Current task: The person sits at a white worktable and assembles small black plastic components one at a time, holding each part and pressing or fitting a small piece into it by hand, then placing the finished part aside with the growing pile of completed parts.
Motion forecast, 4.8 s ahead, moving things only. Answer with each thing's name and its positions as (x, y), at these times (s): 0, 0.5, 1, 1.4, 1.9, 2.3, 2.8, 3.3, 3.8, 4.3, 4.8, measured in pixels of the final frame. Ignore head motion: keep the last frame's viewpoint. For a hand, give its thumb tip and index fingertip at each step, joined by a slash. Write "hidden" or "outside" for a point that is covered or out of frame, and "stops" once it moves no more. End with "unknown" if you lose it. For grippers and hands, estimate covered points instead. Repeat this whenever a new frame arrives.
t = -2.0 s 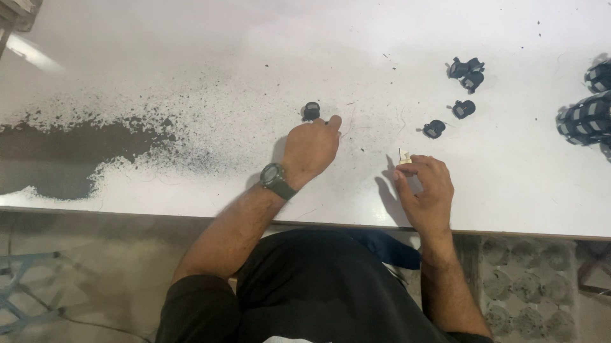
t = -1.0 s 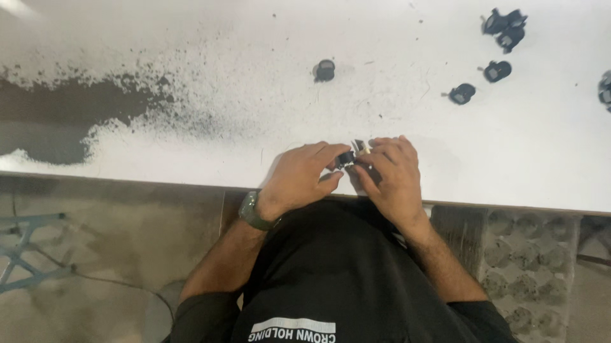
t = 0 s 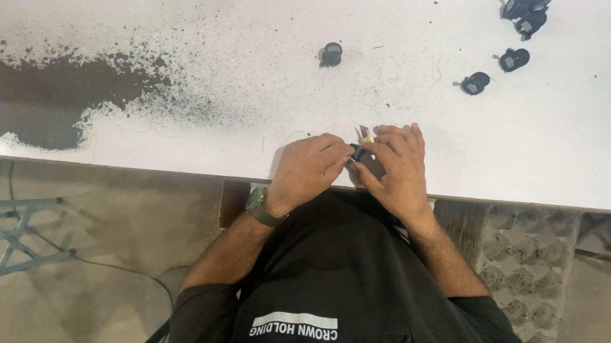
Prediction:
small blade with yellow taped handle: (367, 136) (374, 138) (386, 141) (368, 169) (364, 170) (363, 168) (368, 168) (359, 160) (358, 159) (370, 129) (368, 138)
left hand: (347, 159)/(351, 151) (324, 170)/(327, 163) (357, 177)/(357, 160) (349, 161)/(347, 151) (347, 160)/(348, 152) (352, 164)/(355, 155) (346, 160)/(345, 154) (346, 159)/(349, 147) (341, 164)/(344, 155) (342, 157)/(334, 138) (340, 158)/(339, 153)
right hand: (357, 167)/(364, 146) (359, 165)/(371, 150) (379, 158)/(382, 151) (364, 170)/(371, 163) (361, 170)/(366, 163) (361, 170)/(366, 163) (366, 173)/(370, 171) (364, 171)/(367, 165) (364, 172)/(363, 165) (357, 166)/(365, 139) (356, 167)/(363, 147)

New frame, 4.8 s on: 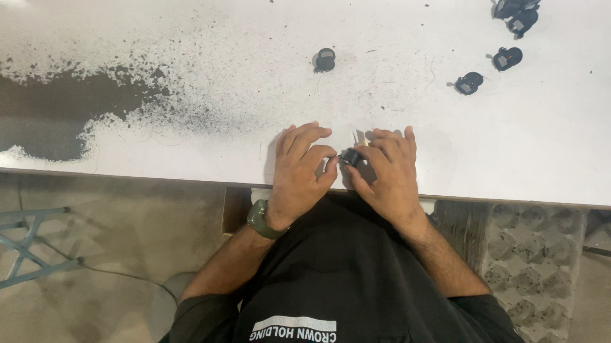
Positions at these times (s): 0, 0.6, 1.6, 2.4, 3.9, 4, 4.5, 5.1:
small blade with yellow taped handle: (362, 140) (363, 142) (374, 150) (359, 175) (366, 142) (384, 134) (453, 118) (449, 119)
small black plastic component: (350, 156) (353, 159) (352, 161) (353, 161) (359, 161) (374, 150) (492, 66) (492, 66)
small black plastic component: (325, 60) (325, 60) (325, 60) (325, 60) (325, 60) (325, 60) (325, 60) (338, 109)
left hand: (334, 161)/(332, 156) (346, 163)/(341, 159) (337, 168)/(333, 164) (340, 170)/(334, 169) (340, 173)/(340, 167) (339, 172)/(342, 165) (316, 148)/(317, 146) (354, 60)/(334, 46)
right hand: (351, 169)/(356, 149) (352, 172)/(357, 152) (364, 168)/(369, 159) (357, 179)/(361, 174) (360, 173)/(366, 152) (376, 159)/(386, 140) (437, 138)/(444, 132) (435, 137)/(443, 130)

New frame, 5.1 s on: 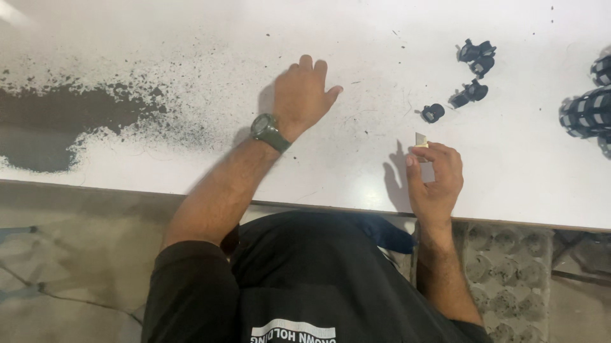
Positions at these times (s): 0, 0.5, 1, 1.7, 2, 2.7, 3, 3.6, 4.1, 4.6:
small blade with yellow taped handle: (421, 142) (350, 160) (347, 167) (350, 168) (357, 171) (341, 193) (342, 195) (343, 197) (340, 188) (338, 186)
small black plastic component: (324, 130) (334, 168) (335, 181) (335, 178) stops
left hand: (338, 89)/(321, 76) (341, 176)/(340, 152) (331, 174)/(331, 141) (323, 186)/(323, 179) (324, 186)/(323, 178) (324, 188)/(324, 182) (330, 190)/(329, 184) (324, 184)/(322, 181) (324, 183)/(323, 175) (322, 187)/(324, 178)
right hand: (410, 158)/(416, 152) (340, 198)/(346, 171) (333, 192)/(343, 177) (332, 191)/(347, 178) (348, 185)/(353, 178) (341, 196)/(343, 191) stops

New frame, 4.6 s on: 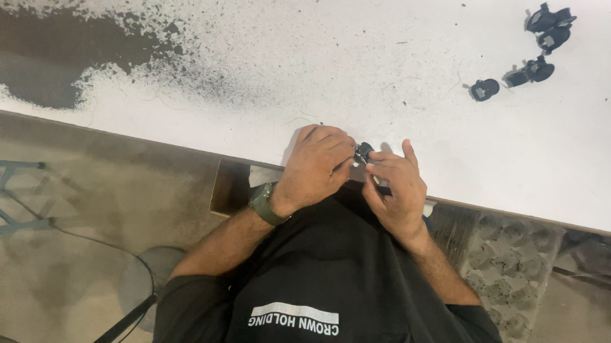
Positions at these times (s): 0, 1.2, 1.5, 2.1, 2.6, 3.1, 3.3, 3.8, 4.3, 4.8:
small blade with yellow taped handle: (367, 164) (393, 149) (390, 125) (377, 138) (376, 139) (374, 140) (375, 141) (376, 141) (387, 136) (396, 161)
left hand: (350, 163)/(353, 154) (338, 156)/(335, 154) (338, 158)/(325, 114) (354, 160)/(356, 153) (359, 161)/(363, 154) (357, 156)/(356, 151) (347, 160)/(348, 155) (346, 159)/(347, 154) (345, 162)/(346, 140) (370, 186)/(357, 152)
right hand: (369, 173)/(372, 167) (404, 160)/(394, 154) (371, 168)/(383, 137) (363, 165)/(375, 147) (365, 169)/(373, 148) (362, 171)/(371, 150) (363, 169)/(373, 151) (363, 169)/(375, 151) (370, 166)/(382, 149) (394, 168)/(405, 161)

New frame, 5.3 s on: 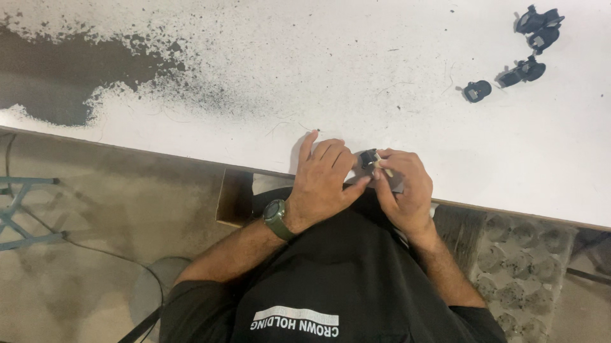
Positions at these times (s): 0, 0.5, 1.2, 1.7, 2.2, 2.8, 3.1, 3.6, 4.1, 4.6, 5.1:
small blade with yellow taped handle: (381, 165) (375, 178) (375, 179) (375, 181) (374, 178) (397, 133) (346, 161) (481, 127) (437, 130) (387, 109) (387, 109)
small black plastic component: (368, 158) (370, 159) (370, 159) (369, 161) (369, 162) (373, 155) (347, 181) (502, 16) (502, 16) (502, 16) hidden
bunch of small black plastic components: (538, 33) (538, 33) (538, 33) (538, 33) (538, 33) (538, 33) (538, 33) (538, 33) (538, 33) (538, 33) outside
left hand: (365, 181)/(354, 161) (358, 172)/(356, 163) (357, 170)/(355, 163) (357, 171)/(356, 162) (355, 171)/(354, 166) (289, 126)/(284, 122) (282, 126)/(279, 123) (286, 126)/(281, 123) (283, 125)/(277, 121) (271, 117)/(267, 113) (272, 107)/(268, 102)
right hand: (377, 168)/(383, 160) (373, 181)/(377, 178) (370, 179)/(375, 175) (370, 180)/(374, 178) (371, 182)/(374, 177) (368, 172)/(387, 145) (346, 196)/(346, 172) (451, 144)/(474, 128) (426, 151)/(434, 138) (409, 127)/(428, 98) (465, 4)/outside

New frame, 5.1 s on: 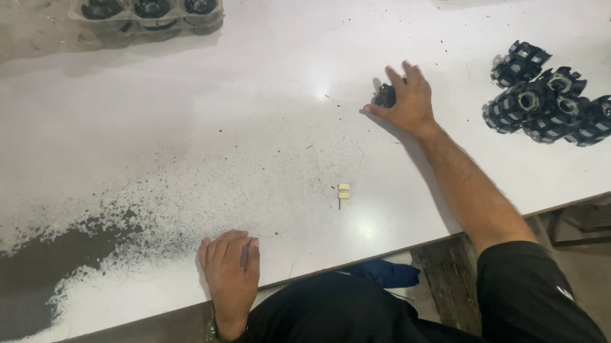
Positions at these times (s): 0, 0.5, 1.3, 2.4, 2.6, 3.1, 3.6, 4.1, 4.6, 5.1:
small blade with yellow taped handle: (344, 193) (344, 193) (344, 193) (362, 178) (362, 124) (325, 226) (350, 137) (341, 173) (340, 173) (334, 172)
bunch of small black plastic components: (387, 95) (374, 129) (453, 73) hidden hidden hidden hidden (537, 52) stops
left hand: (254, 243)/(249, 240) (258, 243)/(253, 241) (267, 245)/(262, 242) (314, 231)/(308, 234) (315, 237)/(306, 244) (293, 295)/(289, 297) (341, 234)/(330, 209) (301, 301)/(294, 291) (299, 253)/(293, 260) (308, 249)/(299, 260)
right hand: (364, 108)/(389, 66) (354, 144)/(356, 124) (430, 75)/(478, 38) (374, 176)/(372, 168) (364, 131)/(373, 124) (332, 231)/(323, 228) (348, 141)/(354, 140) (342, 179)/(348, 173) (340, 177)/(345, 175) (341, 176)/(344, 169)

